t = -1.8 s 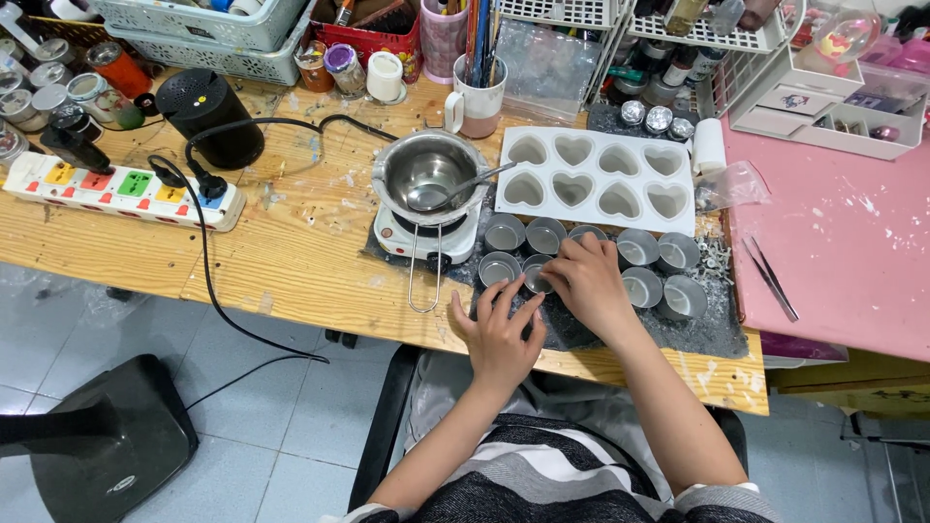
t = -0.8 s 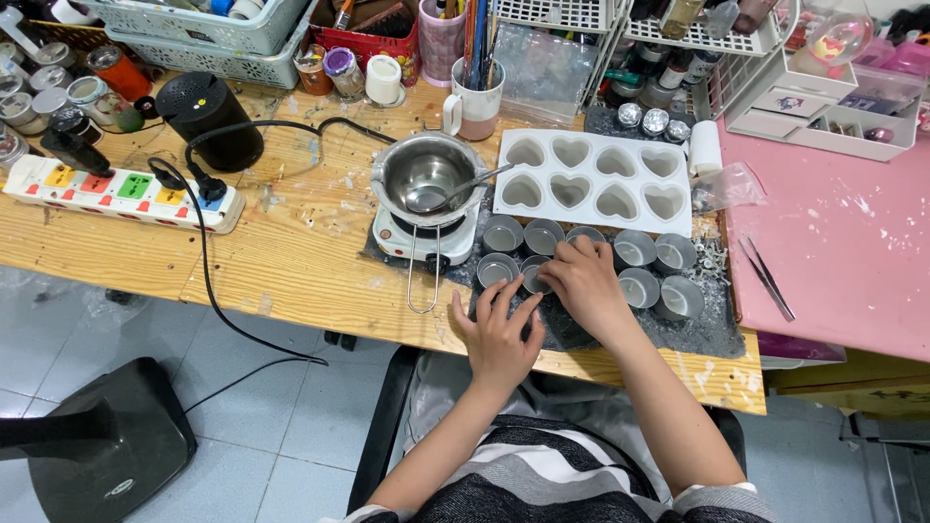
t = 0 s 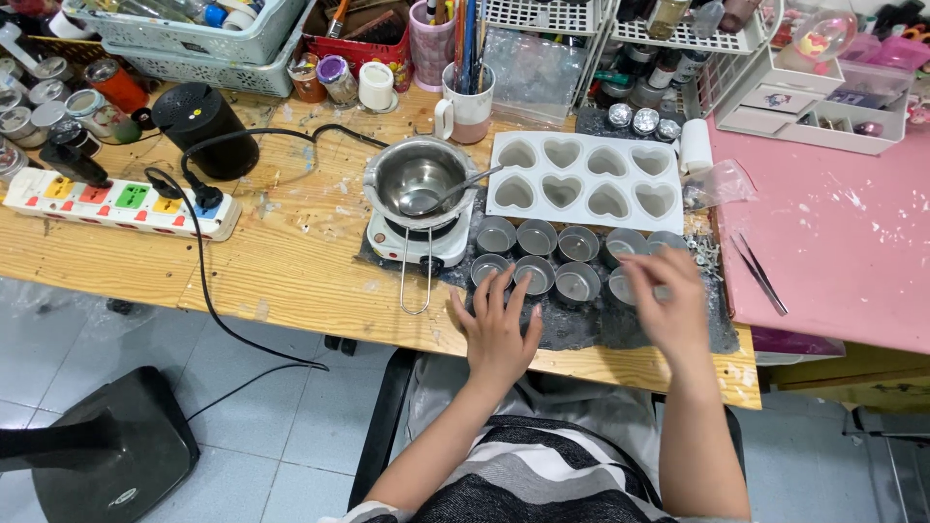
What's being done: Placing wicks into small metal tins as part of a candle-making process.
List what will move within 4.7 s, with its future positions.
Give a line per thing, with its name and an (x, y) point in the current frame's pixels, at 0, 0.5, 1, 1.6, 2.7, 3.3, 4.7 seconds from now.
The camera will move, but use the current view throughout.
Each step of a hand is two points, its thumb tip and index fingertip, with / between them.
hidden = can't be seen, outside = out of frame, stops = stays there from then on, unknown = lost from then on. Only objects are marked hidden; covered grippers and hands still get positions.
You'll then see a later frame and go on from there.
short candle wick with metal base: hidden hidden hidden hidden hidden (677, 234) (600, 337)
left hand: (539, 311)/(525, 277) (546, 309)/(528, 277) (548, 309)/(530, 279) (547, 310)/(531, 281) (547, 310)/(531, 281) (546, 311)/(531, 281) (595, 343)/(596, 330)
right hand: (627, 267)/(624, 257) (744, 302)/(746, 293) (704, 289)/(709, 272) (707, 274)/(714, 256) (694, 236)/(693, 233) (691, 236)/(679, 230) (604, 349)/(605, 325)

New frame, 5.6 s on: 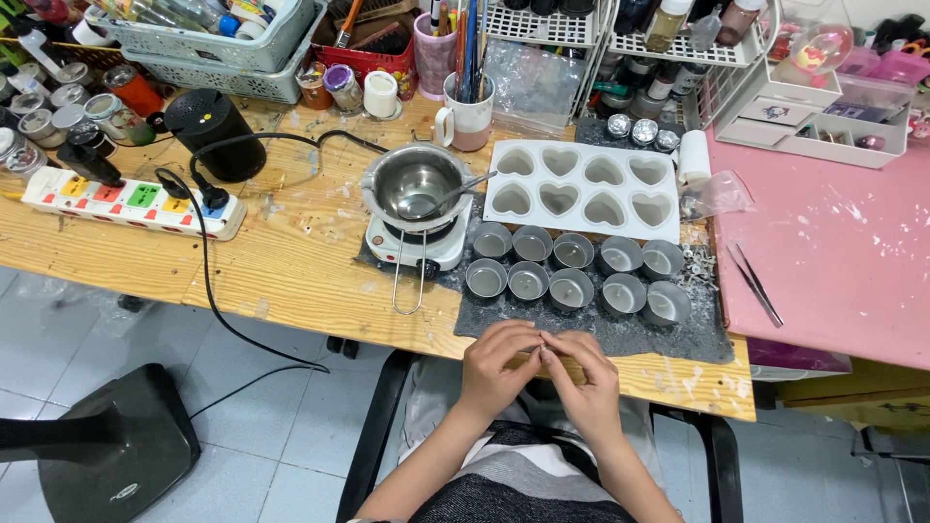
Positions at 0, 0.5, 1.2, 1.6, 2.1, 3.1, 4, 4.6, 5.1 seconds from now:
short candle wick with metal base: (542, 346) (530, 352) (535, 351) (529, 341) (508, 301) (487, 280) stops
left hand: (542, 350)/(537, 339) (533, 360)/(528, 347) (532, 360)/(531, 345) (527, 350)/(523, 336) (480, 312)/(476, 304) (479, 309)/(477, 292) (481, 309)/(477, 290) (487, 306)/(480, 280) (487, 305)/(480, 278)
right hand: (544, 356)/(544, 336) (540, 358)/(543, 345) (548, 357)/(546, 345) (539, 348)/(540, 338) (520, 305)/(521, 294) (489, 284)/(490, 278) stops

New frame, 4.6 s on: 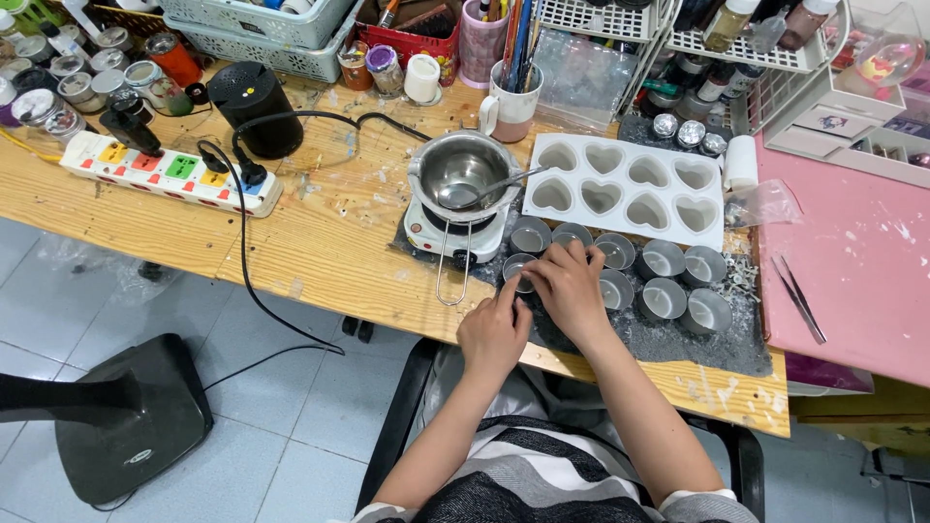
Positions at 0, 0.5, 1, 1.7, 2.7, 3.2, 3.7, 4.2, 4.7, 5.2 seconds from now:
short candle wick with metal base: hidden hidden hidden hidden hidden hidden (745, 262) (759, 269) (738, 303) (691, 294)
left hand: (520, 302)/(515, 275) (519, 301)/(514, 273) (520, 301)/(514, 274) (520, 300)/(514, 270) (713, 319)/(714, 302) (725, 269)/(733, 261) (720, 260)/(722, 259) (762, 279)/(764, 267) (719, 315)/(734, 297) (671, 305)/(681, 288)
right hand: (527, 275)/(528, 269) (526, 274)/(528, 271) (527, 274)/(528, 270) (583, 296)/(584, 288) (733, 273)/(740, 270) (734, 272)/(745, 270) (749, 262)/(753, 266) (754, 278)/(751, 270) (743, 313)/(759, 306) (702, 305)/(712, 297)

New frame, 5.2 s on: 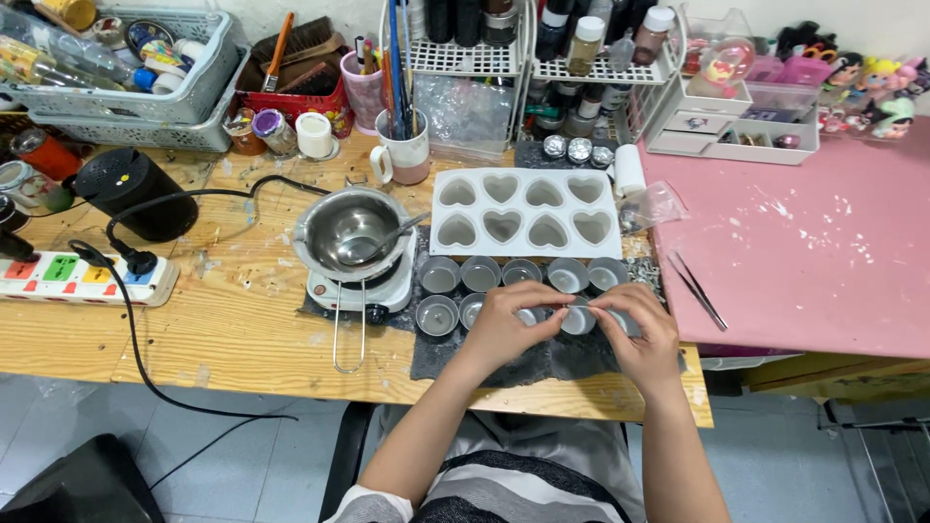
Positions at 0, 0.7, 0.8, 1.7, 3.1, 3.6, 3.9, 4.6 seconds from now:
short candle wick with metal base: (580, 302) (548, 302) (545, 303) (546, 308) (440, 273) stops
left hand: (563, 316)/(569, 299) (538, 311)/(539, 296) (538, 312)/(538, 297) (541, 315)/(538, 300) (457, 314)/(426, 288) stops
right hand: (593, 311)/(598, 302) (559, 312)/(563, 300) (558, 312)/(562, 300) (553, 316)/(558, 304) (444, 277)/(446, 269) stops

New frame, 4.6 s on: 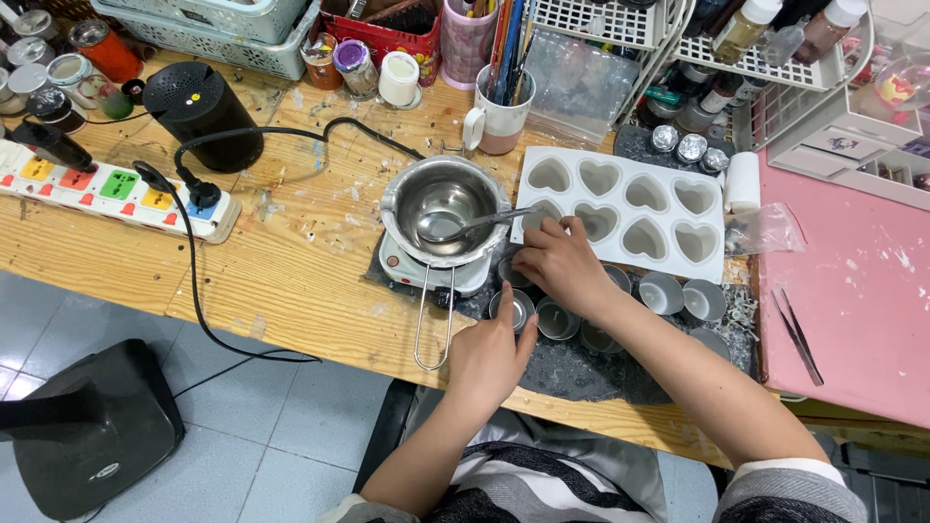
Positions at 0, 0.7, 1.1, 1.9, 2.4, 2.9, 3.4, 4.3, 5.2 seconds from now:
short candle wick with metal base: hidden hidden hidden hidden (767, 308) (697, 367) (687, 373) (671, 376) (585, 282)
left hand: (536, 320)/(502, 283) (537, 323)/(502, 284) (558, 327)/(532, 286) (652, 404)/(657, 376) (653, 404)/(659, 380) (684, 384)/(693, 356) (669, 383)/(678, 351) (642, 372)/(657, 355) (556, 328)/(544, 292)
right hand: (518, 272)/(521, 264) (530, 271)/(530, 263) (746, 275)/(748, 267) (740, 311)/(749, 304) (755, 306)/(762, 303) (692, 369)/(690, 359) (673, 383)/(685, 369) (674, 382)/(684, 376) (595, 287)/(595, 280)

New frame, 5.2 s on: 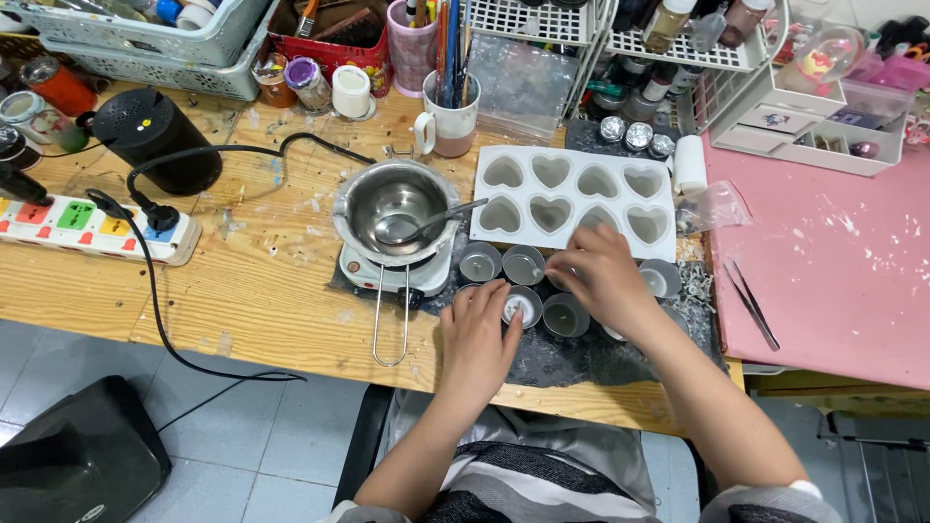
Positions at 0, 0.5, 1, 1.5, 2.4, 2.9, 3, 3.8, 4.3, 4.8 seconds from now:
short candle wick with metal base: (539, 272) (521, 267) stops
left hand: (519, 320)/(505, 286) (526, 321)/(506, 279) (529, 321)/(508, 281) (529, 323)/(508, 283) (530, 322)/(510, 282) (524, 313)/(514, 273) (524, 311)/(516, 272) (544, 372)/(546, 355) (498, 351)/(489, 321) (495, 350)/(459, 303)
right hand: (552, 277)/(552, 269) (528, 273)/(527, 268) (527, 272)/(526, 270) (529, 272)/(529, 267) (529, 273)/(529, 268) (608, 260)/(604, 249) (654, 266)/(650, 256) (673, 337)/(673, 325) (668, 340)/(668, 329) (666, 340)/(666, 329)

